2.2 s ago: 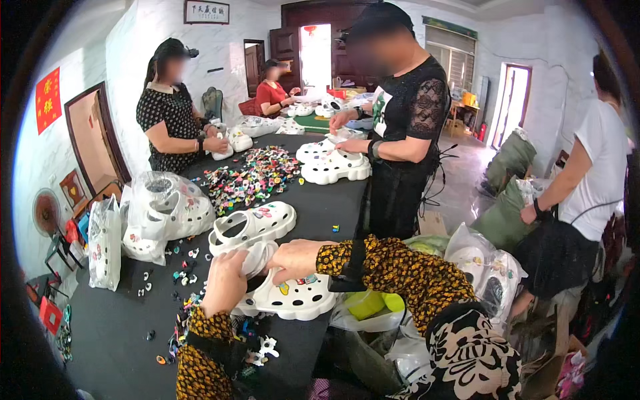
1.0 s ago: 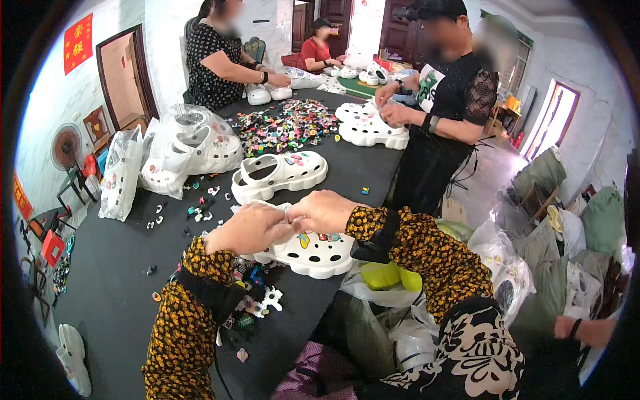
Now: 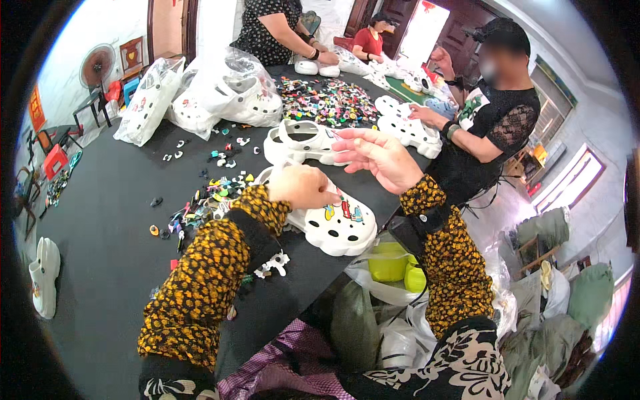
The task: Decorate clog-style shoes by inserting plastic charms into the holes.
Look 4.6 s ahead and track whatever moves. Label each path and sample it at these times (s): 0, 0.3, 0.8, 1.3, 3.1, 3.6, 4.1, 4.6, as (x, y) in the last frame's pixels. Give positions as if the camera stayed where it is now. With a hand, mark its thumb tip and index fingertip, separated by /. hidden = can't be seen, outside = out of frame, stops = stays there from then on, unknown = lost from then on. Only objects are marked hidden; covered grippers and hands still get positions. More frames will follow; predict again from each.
white clog with charms: (328, 215) (312, 219) (312, 219) (312, 219) (306, 176) (306, 176) (337, 146) (347, 148)
white clog with charms: (305, 143) (305, 143) (305, 143) (305, 143) (302, 137) (312, 137) (363, 120) (360, 124)
white stuffing paper wad: hidden hidden (184, 321) (184, 321) (306, 160) (304, 159) (332, 129) (341, 129)
left hand: (340, 199)/(317, 198) (316, 171)/(318, 155) unknown
right hand: (355, 141)/(340, 135) (356, 145)/(340, 152) (332, 179)/(327, 199) outside (317, 142)/(316, 143) (314, 143)/(316, 146) (349, 134)/(347, 129) (371, 155)/(369, 148)

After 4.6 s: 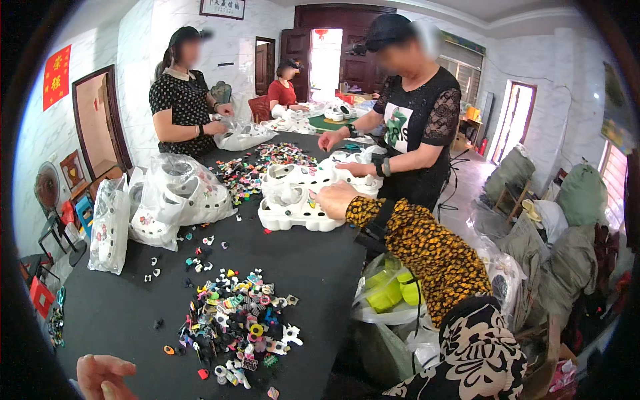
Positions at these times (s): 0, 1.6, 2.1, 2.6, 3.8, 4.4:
white clog with charms: (302, 210) (352, 214) stops
clear plastic bag with barcode: (388, 298) (388, 298) (388, 298) (401, 298) (234, 382) (165, 396)
lime green clog with pink charms: (383, 292) (383, 292) (383, 292) (380, 301) (223, 377) outside
lime green clog with cartoon charms: (411, 288) (411, 288) (411, 288) (420, 288) (301, 397) (144, 396)
right hand: (326, 207)/(321, 202) (489, 250)/(487, 238) (426, 264)/(420, 241) (430, 216)/(426, 222) (203, 110)/(143, 150) (91, 330)/(73, 331)

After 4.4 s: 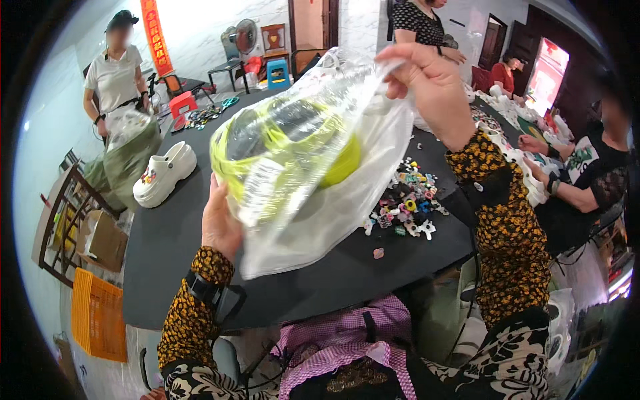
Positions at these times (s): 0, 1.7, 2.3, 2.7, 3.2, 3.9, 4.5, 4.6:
clear plastic bag with barcode: (315, 165) (303, 198) (344, 205) (338, 200) (254, 202) (251, 210) (226, 172) (226, 172)
lime green clog with pink charms: (255, 160) (263, 213) (287, 229) (305, 227) (368, 240) (411, 218) (309, 190) (284, 203)
lime green clog with cartoon charms: (320, 140) (295, 169) (342, 165) (349, 170) (396, 169) (409, 154) (343, 143) (333, 168)
left hand: (226, 189)/(227, 166) (219, 180)/(219, 191) (250, 178)/(260, 184) (238, 155)/(249, 157) (193, 154)/(198, 155) (174, 178)/(167, 174) (254, 175)/(263, 174) (234, 179)/(242, 183)
right hand: (391, 66)/(375, 60) (309, 202)/(307, 196) (360, 193)/(354, 179) (392, 199)/(400, 185) (416, 216)/(421, 201) (456, 172)/(458, 164) (360, 174)/(364, 164) (333, 217)/(333, 200)

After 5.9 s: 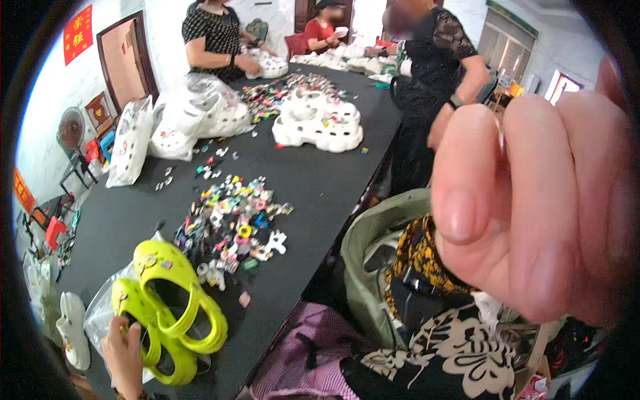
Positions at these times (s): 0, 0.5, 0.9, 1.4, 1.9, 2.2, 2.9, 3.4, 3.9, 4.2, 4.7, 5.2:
lime green clog with pink charms: (148, 335) (143, 334) (151, 333) (146, 331) (131, 284) (132, 296) stops
lime green clog with cartoon charms: (180, 293) (180, 293) (180, 293) (180, 293) (180, 293) (180, 293) (160, 306) (163, 296) stops
red and orange charm: hidden hidden hidden hidden hidden hidden hidden (215, 190) (214, 201) (212, 204) (217, 192) hidden
left hand: (135, 330)/(123, 315) (146, 336)/(123, 305) (150, 309)/(139, 300) (138, 310)/(136, 312) (128, 317)/(126, 300) (127, 343)/(120, 318) (175, 327)/(158, 330) (177, 322)/(174, 318) stops

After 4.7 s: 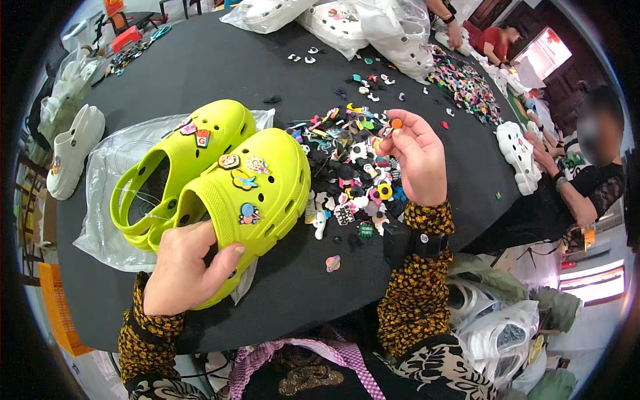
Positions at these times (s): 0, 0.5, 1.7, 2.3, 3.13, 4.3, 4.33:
lime green clog with cartoon charms: (245, 203) (246, 204) (250, 203) (245, 204) (245, 203) (238, 225) (240, 225)
teal charm: hidden hidden hidden (380, 128) (387, 121) (309, 193) (307, 196)
left hand: (237, 250)/(236, 233) (234, 249)/(233, 233) (232, 246)/(230, 233) (226, 248)/(226, 235) (223, 243)/(223, 232) (245, 258)/(242, 226) (246, 258)/(242, 227)
right hand: (398, 128)/(388, 115) (391, 137)/(392, 125) (363, 167)/(366, 153) (394, 136)/(393, 113) (406, 125)/(402, 116) (302, 218)/(302, 201) (302, 219)/(302, 204)

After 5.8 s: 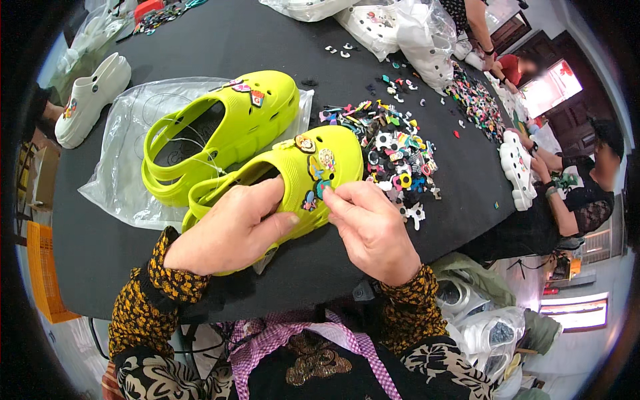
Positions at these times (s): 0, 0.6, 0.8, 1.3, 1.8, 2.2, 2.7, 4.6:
lime green clog with pink charms: (220, 130) (220, 130) (220, 130) (220, 130) (229, 119) (235, 116) (259, 104) (317, 71)
lime green clog with cartoon charms: (290, 185) (294, 177) (294, 176) (297, 185) (286, 204) stops
blue charm: hidden hidden hidden hidden hidden hidden (436, 163) (354, 91)
left hand: (293, 219)/(281, 208) (291, 224)/(274, 216) (289, 226)/(274, 215) (275, 218)/(275, 183) (210, 94)/(201, 102) (242, 107)/(231, 116) (252, 155)/(259, 131) (326, 100)/(337, 100)
right hand: (337, 216)/(328, 193) (330, 218)/(317, 197) (327, 217)/(315, 197) (404, 163)/(395, 149) (384, 163)/(392, 160) (394, 158)/(403, 153) (427, 171)/(445, 159) (357, 128)/(385, 114)

